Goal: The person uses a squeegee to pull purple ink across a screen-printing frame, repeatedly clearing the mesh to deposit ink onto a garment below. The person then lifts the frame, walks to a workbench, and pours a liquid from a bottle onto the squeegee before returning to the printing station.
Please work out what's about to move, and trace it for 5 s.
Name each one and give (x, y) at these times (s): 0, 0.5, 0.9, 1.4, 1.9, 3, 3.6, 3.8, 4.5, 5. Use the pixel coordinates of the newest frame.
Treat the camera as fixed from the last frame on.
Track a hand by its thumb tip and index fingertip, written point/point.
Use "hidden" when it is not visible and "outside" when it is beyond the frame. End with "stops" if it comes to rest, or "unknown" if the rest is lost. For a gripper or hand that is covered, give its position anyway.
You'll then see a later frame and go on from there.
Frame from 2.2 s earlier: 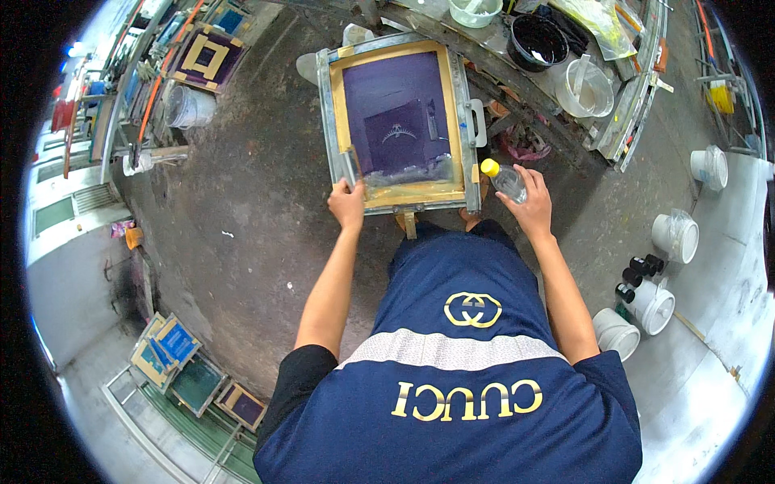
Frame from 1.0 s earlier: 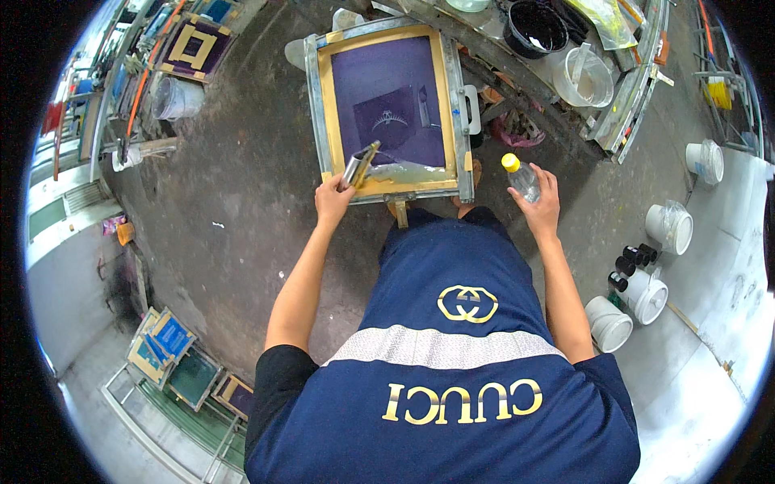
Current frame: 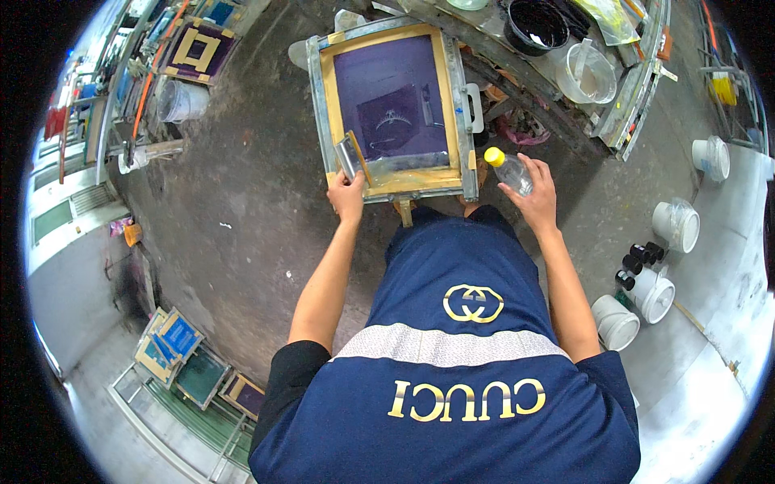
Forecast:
metal squeegee with amber blade: (352, 159) (401, 150) (341, 152) (405, 148) (356, 154) (426, 147) (353, 162) (401, 145) (339, 157) (359, 159)
clear plastic bottle with yellow cap: (510, 171) (494, 173) (479, 164) (495, 161) (503, 163) (509, 169) (523, 174) (516, 167) (493, 162) (505, 161)
left hand: (363, 170)/(358, 177) (404, 163)/(402, 165) (346, 165)/(344, 167) (405, 159)/(402, 162) (362, 166)/(361, 171) (419, 172)/(419, 153) (359, 178)/(355, 182) (405, 160)/(404, 158) (345, 171)/(338, 173) (358, 175)/(352, 172)
right hand: (504, 186)/(521, 155) (492, 188)/(491, 158) (471, 162)/(471, 159) (492, 173)/(486, 144) (503, 179)/(513, 146) (504, 183)/(521, 153) (515, 187)/(533, 158) (509, 181)/(526, 149) (484, 177)/(499, 142) (494, 176)/(511, 140)

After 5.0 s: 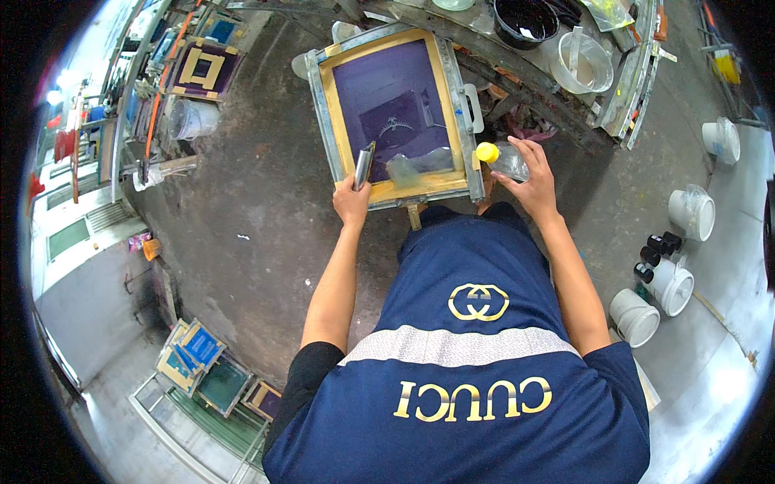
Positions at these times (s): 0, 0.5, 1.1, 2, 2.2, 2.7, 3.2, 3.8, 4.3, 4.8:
metal squeegee with amber blade: (364, 167) (432, 168) (408, 147) (344, 166) (343, 170) (433, 146) (369, 166) (348, 169) (430, 150) (353, 163)
clear plastic bottle with yellow cap: (506, 160) (500, 159) (512, 164) (467, 164) (478, 162) (526, 138) (666, 58) (614, 23) stops
left hand: (365, 182)/(359, 180) (421, 184)/(430, 165) (413, 164)/(412, 165) (349, 178)/(348, 181) (351, 180)/(349, 185) (434, 157)/(434, 158) (377, 177)/(374, 183) (361, 180)/(358, 188) (431, 161)/(431, 163) (365, 176)/(359, 182)
right hand: (496, 175)/(511, 138) (492, 175)/(504, 137) (505, 179)/(515, 141) (460, 161)/(460, 159) (472, 163)/(468, 154) (514, 154)/(525, 113) (642, 53)/(668, 45) (595, 24)/(618, 20) (631, 43)/(652, 41) (476, 121)/(488, 102)

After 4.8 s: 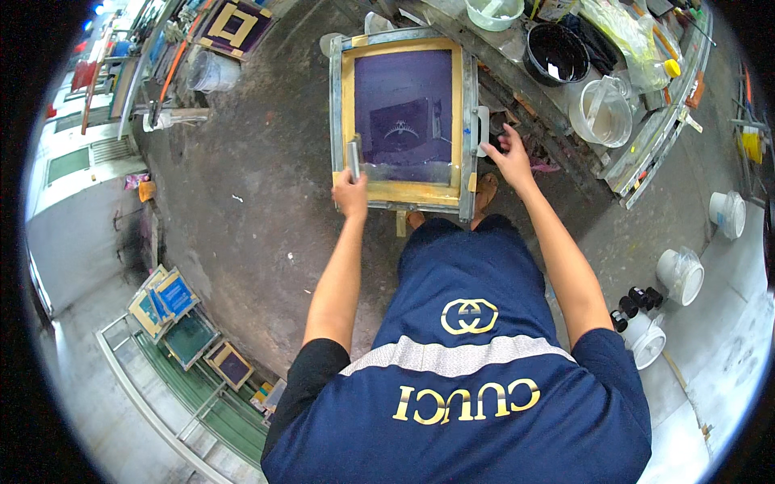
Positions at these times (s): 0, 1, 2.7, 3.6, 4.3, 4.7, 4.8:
screen-printing frame with purple mesh: (403, 117) (255, 183) outside hidden hidden hidden hidden
metal squeegee with amber blade: (355, 159) (223, 252) outside hidden hidden hidden hidden
left hand: (364, 173)/(357, 178) (215, 252)/(220, 249) outside unknown
right hand: (483, 144)/(500, 128) (310, 149)/(319, 148) outside unknown

